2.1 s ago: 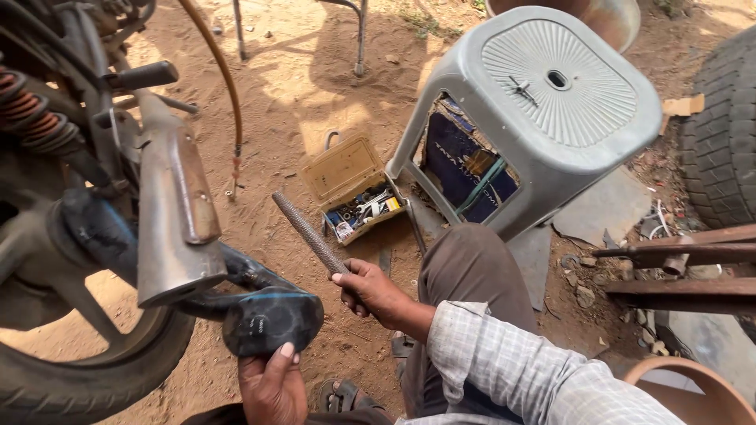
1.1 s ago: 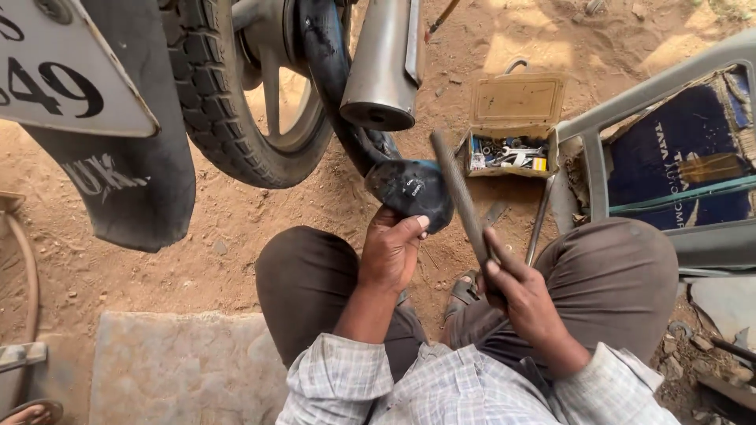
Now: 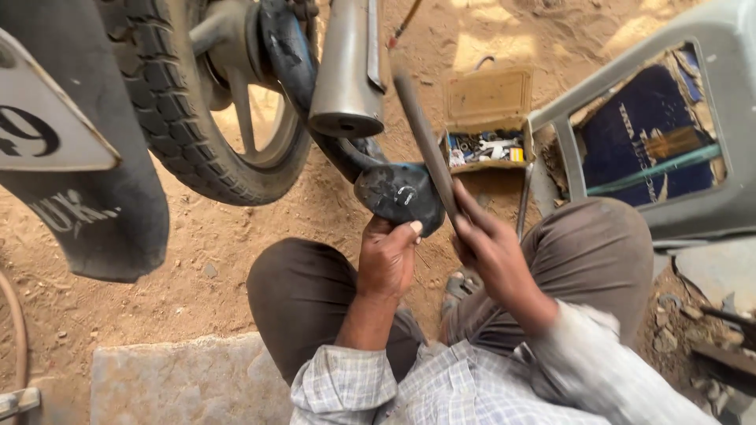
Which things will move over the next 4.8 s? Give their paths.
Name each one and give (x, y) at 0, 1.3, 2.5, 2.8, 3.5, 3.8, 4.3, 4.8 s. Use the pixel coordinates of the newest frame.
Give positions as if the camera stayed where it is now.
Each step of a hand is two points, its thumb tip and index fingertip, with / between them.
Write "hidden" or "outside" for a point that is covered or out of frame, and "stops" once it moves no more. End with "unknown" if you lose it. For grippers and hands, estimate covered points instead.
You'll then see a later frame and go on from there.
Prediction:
long metal rasp file: (432, 156) (453, 243) (423, 149) (455, 249) (426, 172) (453, 241) (451, 214) (440, 181)
right hand: (461, 227)/(458, 190) (477, 293)/(473, 259) (448, 226)/(445, 191) (484, 303)/(481, 269) (451, 237)/(448, 201) (479, 292)/(476, 256) (482, 270)/(477, 234) (471, 247)/(466, 209)

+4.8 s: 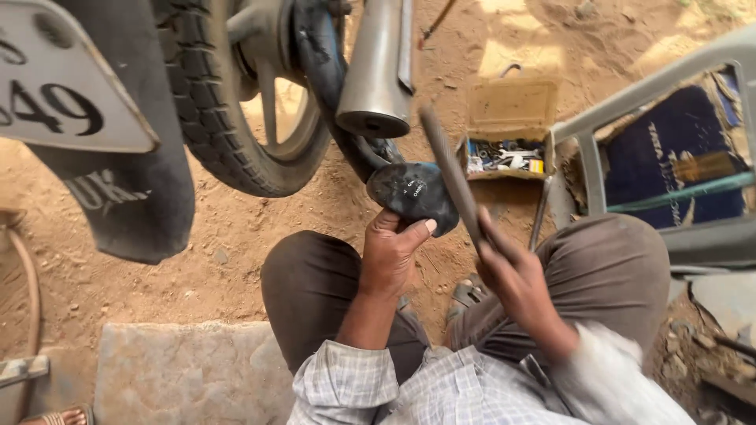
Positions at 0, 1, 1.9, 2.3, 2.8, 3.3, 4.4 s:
long metal rasp file: (456, 185) (458, 143) (438, 168) (461, 242) (469, 251) (471, 244) (469, 242)
left hand: (433, 224)/(428, 200) (440, 225)/(437, 199) (438, 230)/(439, 213) (427, 226)/(425, 205) (427, 222)/(427, 202) (425, 230)/(425, 207) (427, 234)/(427, 212)
right hand: (485, 253)/(481, 214) (479, 220)/(479, 183) (461, 239)/(461, 203) (484, 298)/(480, 265) (493, 310)/(488, 278) (494, 303)/(492, 269) (502, 297)/(499, 262)

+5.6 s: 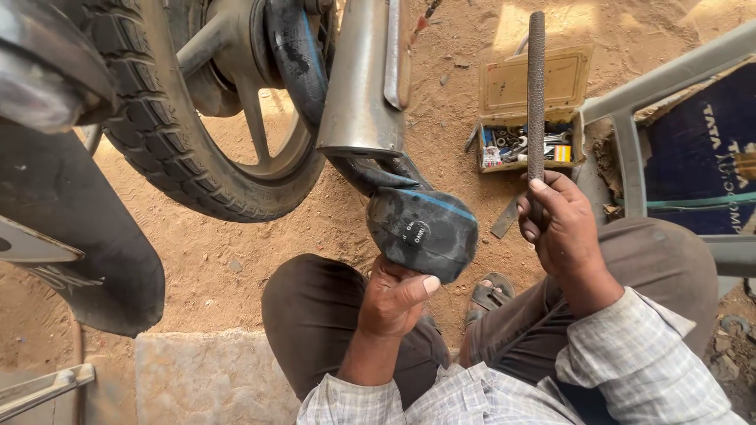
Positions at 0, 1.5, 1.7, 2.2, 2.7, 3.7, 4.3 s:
long metal rasp file: (536, 118) outside outside stops
black rubber inner tube with blue stripe: (419, 229) (418, 234) (408, 236) (404, 214) (404, 209) (419, 217) (416, 222)
small red and white glue tube: hidden hidden hidden hidden hidden (460, 270) (446, 276)
left hand: (430, 286)/(434, 248) (398, 274)/(407, 235) (387, 269)/(396, 244) (380, 247)/(395, 221) (381, 244)/(391, 215) (414, 261)/(420, 219) (424, 266)/(426, 231)
right hand: (537, 182)/(529, 179) outside (625, 137)/(620, 113) (517, 147)/(518, 141) (489, 144)/(488, 133) (479, 250)/(481, 270) (466, 291)/(486, 286)

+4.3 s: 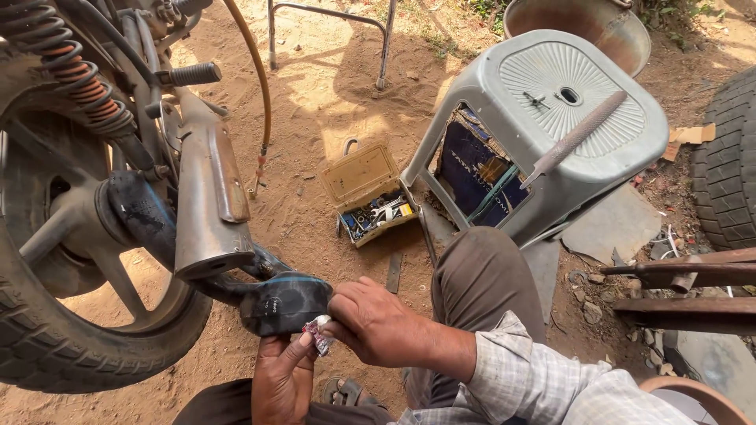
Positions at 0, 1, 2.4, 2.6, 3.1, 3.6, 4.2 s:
black rubber inner tube with blue stripe: (283, 303) (273, 305) (274, 308) (272, 310) stops
small red and white glue tube: (318, 333) (315, 333) (308, 277) (306, 279) (301, 282) (298, 285) (298, 291)
left hand: (306, 336)/(296, 307) (301, 337)/(284, 300) (284, 340)/(295, 320) (282, 342)/(293, 321) stops
right hand: (324, 334)/(339, 322) (342, 315)/(334, 304) (305, 287)/(313, 284) (302, 288)/(310, 283) (295, 292)/(304, 284) (292, 295)/(300, 286) (298, 296)/(291, 286)

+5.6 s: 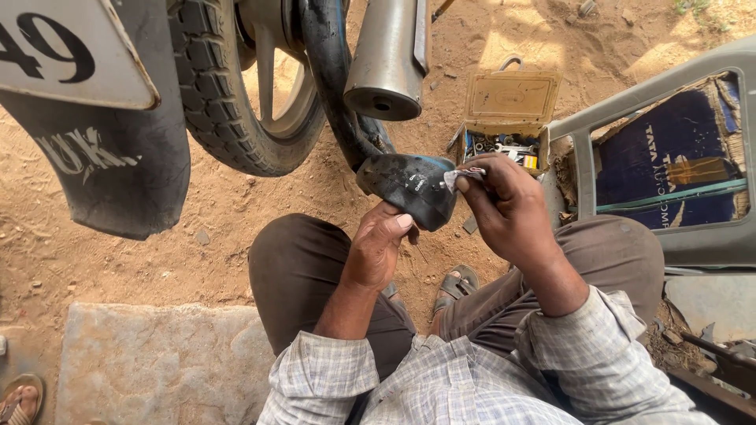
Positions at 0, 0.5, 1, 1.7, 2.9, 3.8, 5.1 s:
small red and white glue tube: (463, 177) (465, 172) (460, 168) (457, 166) (454, 165) (448, 213) hidden
left hand: (400, 220)/(418, 208) (402, 216)/(419, 207) (400, 218)/(420, 208) (401, 219)/(421, 207) (396, 219)/(417, 210) (367, 220)/(385, 201) unknown
right hand: (460, 181)/(466, 177) (460, 184)/(457, 171) (457, 176)/(444, 166) (453, 175)/(447, 180) (447, 174)/(440, 178) (461, 220)/(446, 209) unknown

